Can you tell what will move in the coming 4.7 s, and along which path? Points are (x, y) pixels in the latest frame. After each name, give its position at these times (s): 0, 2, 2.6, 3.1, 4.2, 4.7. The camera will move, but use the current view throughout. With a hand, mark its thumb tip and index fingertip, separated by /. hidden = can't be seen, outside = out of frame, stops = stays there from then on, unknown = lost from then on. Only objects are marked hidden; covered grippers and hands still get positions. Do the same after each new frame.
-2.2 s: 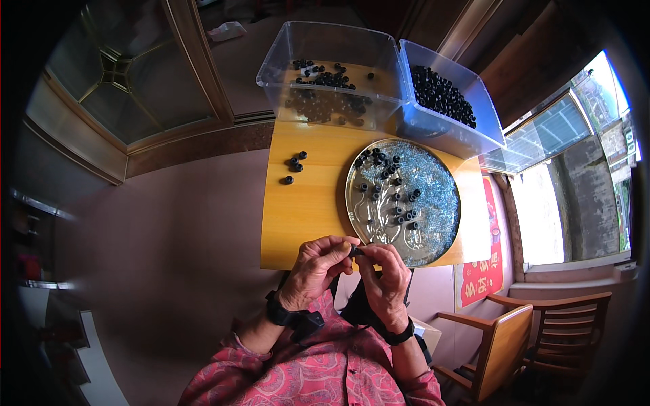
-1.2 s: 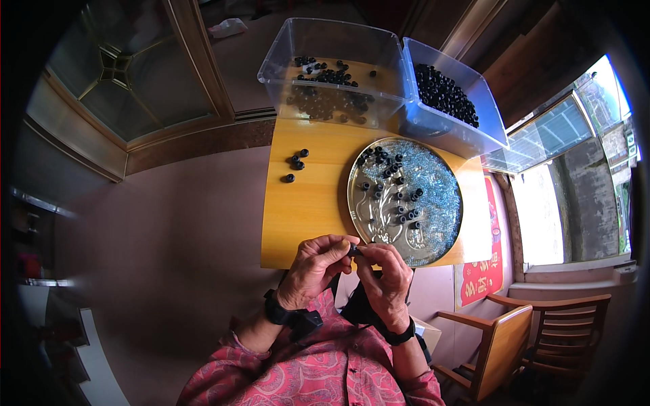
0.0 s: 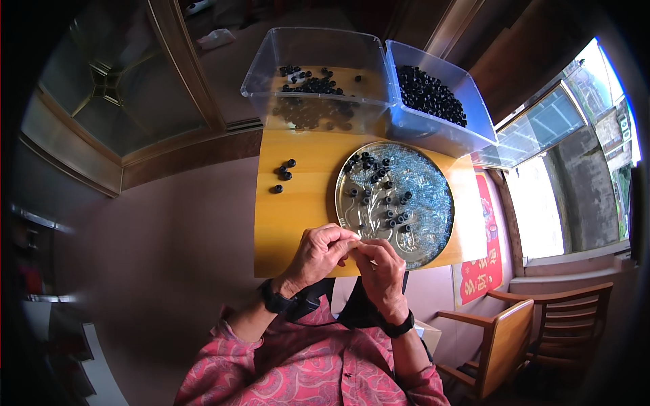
left hand: (354, 240)/(358, 240) (372, 232)/(377, 223) (380, 251)/(379, 232) (374, 250)/(372, 231) (361, 234)/(368, 229) (363, 240)/(370, 239)
right hand: (357, 253)/(361, 248) (389, 229)/(391, 222) (367, 229)/(365, 212) (376, 228)/(369, 214) (370, 247)/(372, 239) (366, 256)/(372, 251)

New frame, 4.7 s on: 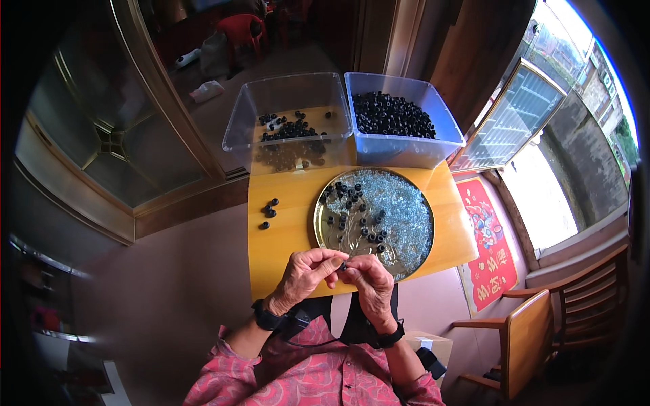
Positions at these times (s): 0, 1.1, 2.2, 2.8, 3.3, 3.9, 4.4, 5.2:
small black plastic cap: (343, 267) (342, 266) (342, 275) (350, 273) (348, 273) (347, 280) (339, 285) (327, 277)
tiny clear blue plastic insert: hidden hidden hidden (380, 259) (358, 272) (351, 278) hidden hidden
left hand: (337, 258)/(345, 256) (338, 244)/(337, 242) (336, 268)/(343, 267) (343, 271)/(351, 265) (341, 273)/(349, 265) (342, 280)/(348, 273) (333, 281)/(343, 279) (319, 272)/(329, 269)
right hand: (346, 272)/(350, 267) (377, 272)/(378, 270) (386, 265)/(390, 261) (383, 270)/(386, 259) (364, 276)/(370, 259) (355, 283)/(359, 265) (344, 280)/(346, 266) (345, 251)/(344, 241)

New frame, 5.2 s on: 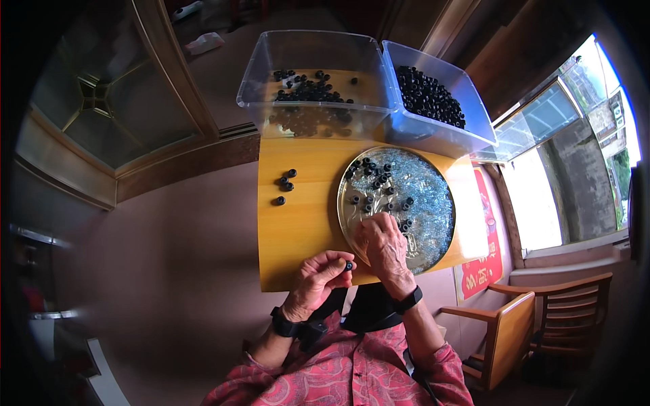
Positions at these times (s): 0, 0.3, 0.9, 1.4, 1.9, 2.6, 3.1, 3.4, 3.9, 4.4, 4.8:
small black plastic cap: (348, 266) (354, 264) (372, 266) (376, 268) (379, 268) (379, 271) (377, 274) (375, 275) hidden hidden hidden
left hand: (340, 260)/(350, 256) (345, 259)/(354, 253) (362, 262)/(371, 254) (366, 263)/(377, 256) (369, 262)/(379, 256) (370, 268)/(378, 260) (370, 271)/(377, 264) (368, 271)/(375, 265) (367, 253)/(370, 250) (360, 235)/(359, 231) (357, 233)/(361, 230)
right hand: (364, 236)/(365, 225) (371, 246)/(372, 240) (381, 261)/(382, 249) (388, 265)/(387, 259) (388, 270)/(389, 265) (383, 276)/(389, 269) (382, 280)/(388, 274) (380, 278)/(385, 271) (374, 261)/(379, 255) (363, 243)/(368, 238) (362, 239)/(364, 237)

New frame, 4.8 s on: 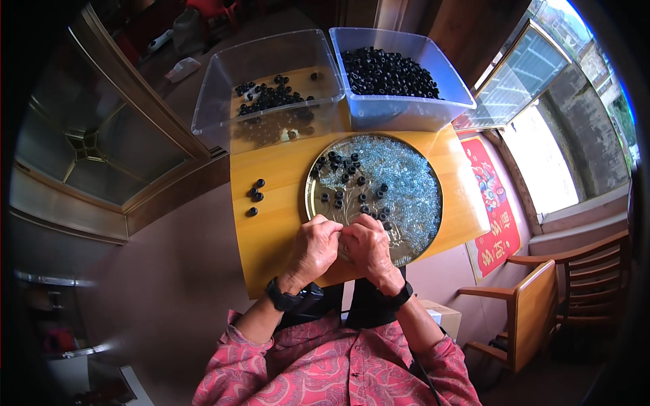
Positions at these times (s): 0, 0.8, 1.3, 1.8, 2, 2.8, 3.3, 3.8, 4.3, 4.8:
left hand: (335, 230)/(340, 226) (337, 240)/(342, 233) (341, 242)/(342, 238) (347, 249)/(345, 235) (354, 242)/(348, 231) (346, 245)/(341, 235) (352, 250)/(346, 236) (351, 248)/(348, 233) (351, 243)/(344, 229) (338, 239)/(344, 229)
right hand: (344, 235)/(346, 232) (348, 234)/(350, 235) (350, 234)/(351, 231) (342, 233)/(337, 216) (333, 240)/(323, 224) (330, 242)/(321, 234) (329, 247)/(319, 236) (331, 242)/(322, 235) (332, 237)/(324, 230) (362, 232)/(361, 223)

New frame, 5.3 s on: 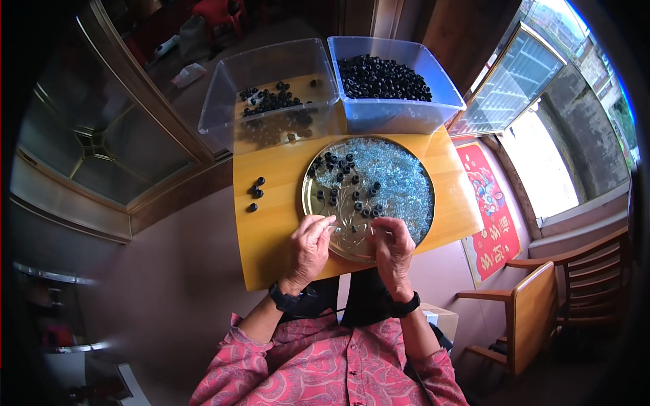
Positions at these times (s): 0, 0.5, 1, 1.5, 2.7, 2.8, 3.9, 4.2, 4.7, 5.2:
small black plastic cap: hidden hidden (324, 241) (324, 245) (324, 253) (325, 253) (335, 267) (327, 253) stops
left hand: (328, 228)/(333, 217) (321, 231)/(323, 222) (315, 240)/(324, 230) (313, 244)/(323, 235) (314, 251)/(324, 242) (315, 251)/(325, 242) (330, 264)/(337, 256) (317, 252)/(326, 243) stops
right hand: (378, 230)/(378, 221) (350, 234)/(350, 224) (357, 236)/(357, 228) (347, 235)/(346, 227) (352, 244)/(347, 242) (352, 245)/(346, 243) (339, 266)/(343, 261) (336, 248)/(337, 244) (359, 193)/(351, 165) (372, 179)/(365, 170)

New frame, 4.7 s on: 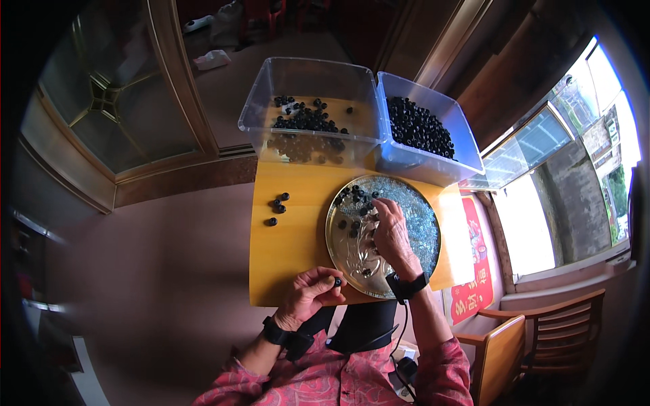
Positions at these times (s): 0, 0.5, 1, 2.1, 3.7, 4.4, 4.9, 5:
small black plastic cap: (337, 281) (338, 282) (339, 282) (342, 283) (352, 288) (353, 289) stops
tiny clear blue plastic insert: hidden hidden hidden (363, 269) (358, 287) hidden hidden hidden
left hand: (329, 279)/(338, 273) (329, 279)/(339, 275) (330, 279)/(339, 275) (332, 280)/(342, 275) (342, 285)/(353, 279) (344, 286)/(354, 278) (345, 290)/(353, 283) (345, 290)/(353, 283)
right hand: (375, 229)/(374, 201) (389, 218)/(384, 208) (381, 215)/(378, 213) (368, 272)/(366, 262) (360, 293)/(361, 284) (358, 295)/(359, 285) stops

